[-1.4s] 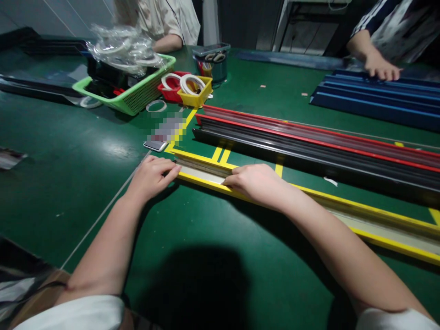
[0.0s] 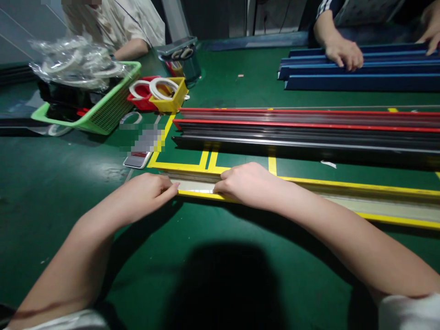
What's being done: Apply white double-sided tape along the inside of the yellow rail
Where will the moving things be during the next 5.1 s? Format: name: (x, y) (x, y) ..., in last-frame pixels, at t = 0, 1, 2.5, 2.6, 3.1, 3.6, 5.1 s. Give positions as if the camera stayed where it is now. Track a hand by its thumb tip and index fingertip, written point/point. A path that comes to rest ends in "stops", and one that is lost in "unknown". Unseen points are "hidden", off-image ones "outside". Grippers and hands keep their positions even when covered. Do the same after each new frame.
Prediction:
white double-sided tape roll: hidden hidden hidden hidden (224, 186) (236, 187) (235, 190)
long yellow rail: (306, 199) (305, 197) (303, 196) (305, 196) (317, 199) (303, 196) (305, 196)
left hand: (179, 188)/(168, 200) (191, 186)/(179, 198) (197, 187)/(187, 201) (198, 184)/(186, 198) (204, 183)/(190, 199) (201, 185)/(185, 199) (220, 212)/(204, 201)
right hand: (228, 190)/(221, 193) (227, 190)/(220, 193) (227, 191)/(221, 193) (227, 190)/(220, 193) (225, 190)/(220, 177) (247, 191)/(235, 179) (253, 193)/(233, 181)

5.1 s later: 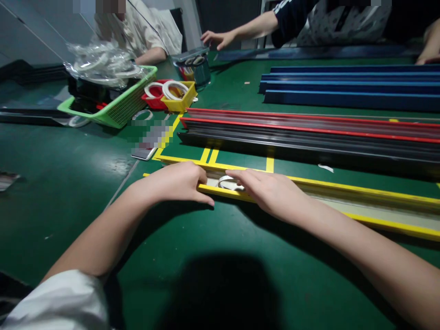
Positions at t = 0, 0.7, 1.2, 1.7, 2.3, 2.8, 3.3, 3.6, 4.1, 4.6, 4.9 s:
white double-sided tape roll: (231, 184) (231, 183) (232, 184) (232, 184) (232, 184) (233, 184) (234, 184) (234, 184) (238, 187) (248, 184) (250, 182)
right hand: (248, 188)/(230, 175) (249, 189)/(230, 172) (250, 188)/(228, 170) (249, 188)/(228, 170) (247, 188)/(230, 172) (247, 188)/(232, 173) (246, 187)/(234, 177) (245, 187)/(234, 175) (243, 190)/(237, 181) (250, 183)/(245, 185) (254, 180)/(246, 175)

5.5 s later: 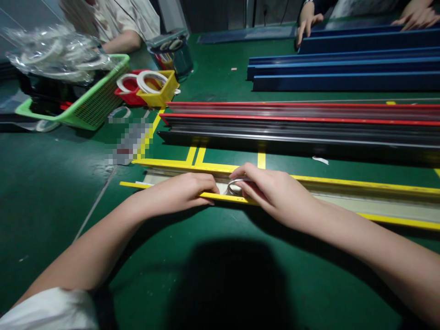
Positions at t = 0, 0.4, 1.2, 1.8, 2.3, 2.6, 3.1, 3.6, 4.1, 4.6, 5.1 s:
long yellow rail: (292, 192) (292, 193) (300, 194) (301, 194) (302, 193) (302, 193) (302, 193) (300, 193) (299, 193) (299, 193) (309, 196)
left hand: (213, 202)/(216, 201) (212, 202)/(218, 202) (215, 201)/(221, 202) (216, 203)/(226, 201) (215, 203)/(227, 202) (217, 204)/(228, 203) (217, 204)/(232, 202) (222, 211)/(232, 197) (219, 217)/(231, 198) (217, 217)/(230, 200) (229, 216)/(230, 199)

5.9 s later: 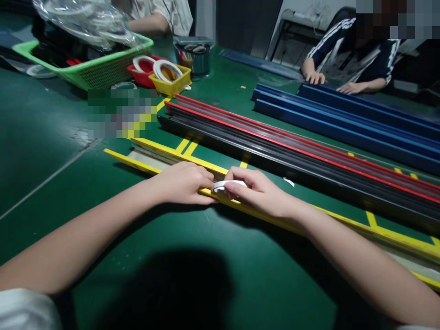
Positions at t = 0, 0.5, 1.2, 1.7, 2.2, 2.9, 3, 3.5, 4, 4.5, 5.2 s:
white double-sided tape roll: (230, 187) (240, 182) (252, 191) (264, 190) (263, 191) (263, 192) (262, 193) (261, 192) (259, 194) stops
left hand: (214, 200)/(211, 195) (214, 203)/(206, 198) (215, 203)/(206, 196) (215, 203)/(205, 195) (214, 204)/(207, 200) (220, 206)/(212, 200) (221, 205)/(212, 200) (221, 206)/(214, 200) (220, 204)/(221, 199) (221, 206)/(224, 199) (220, 207)/(227, 200)
right hand: (228, 186)/(231, 193) (236, 171)/(233, 181) (258, 180)/(246, 188) (261, 180)/(256, 185) (262, 180)/(257, 187) (258, 184)/(257, 190) (257, 183)/(256, 189) (257, 184)/(256, 190) (260, 183)/(257, 192) (261, 183)/(252, 189) (261, 185)/(250, 191)

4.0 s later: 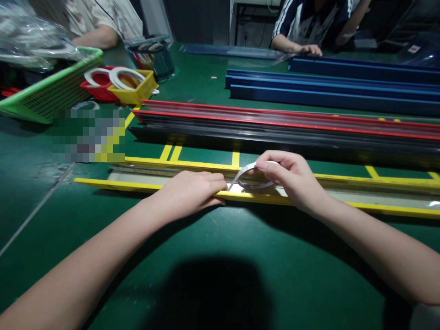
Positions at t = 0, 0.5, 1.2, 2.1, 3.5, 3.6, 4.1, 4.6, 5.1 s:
white double-sided tape roll: (258, 176) (256, 176) (256, 177) (257, 179) (256, 170) (257, 170) (258, 171) (265, 168) (280, 168)
left hand: (223, 201)/(222, 195) (223, 202)/(225, 194) (223, 203)/(228, 194) (224, 210)/(228, 195) (228, 212)/(227, 196) (227, 212)/(227, 196) (227, 212)/(226, 195) (244, 205)/(230, 199) (245, 201)/(229, 199)
right hand: (256, 164)/(256, 175) (258, 165)/(251, 174) (258, 166)/(249, 176) (255, 169)/(249, 179) (262, 159)/(254, 168) (259, 160)/(246, 164) (259, 161)/(252, 171) (267, 151)/(254, 165) (285, 155)/(273, 168)

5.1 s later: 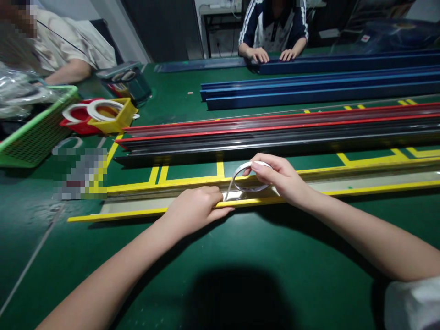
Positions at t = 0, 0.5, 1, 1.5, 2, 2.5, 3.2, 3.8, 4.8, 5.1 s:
left hand: (232, 209)/(219, 208) (232, 209)/(220, 208) (232, 209)/(223, 206) (231, 209)/(222, 205) (231, 210)/(226, 203) (230, 210)/(228, 202) (230, 210)/(229, 203) (229, 211)/(231, 202) (233, 207)/(230, 208) (233, 206)/(229, 207)
right hand: (254, 165)/(248, 176) (254, 165)/(249, 176) (253, 167)/(250, 177) (253, 169)/(249, 178) (252, 170)/(249, 180) (251, 171)/(247, 181) (249, 175)/(246, 182) (247, 178)/(245, 185) stops

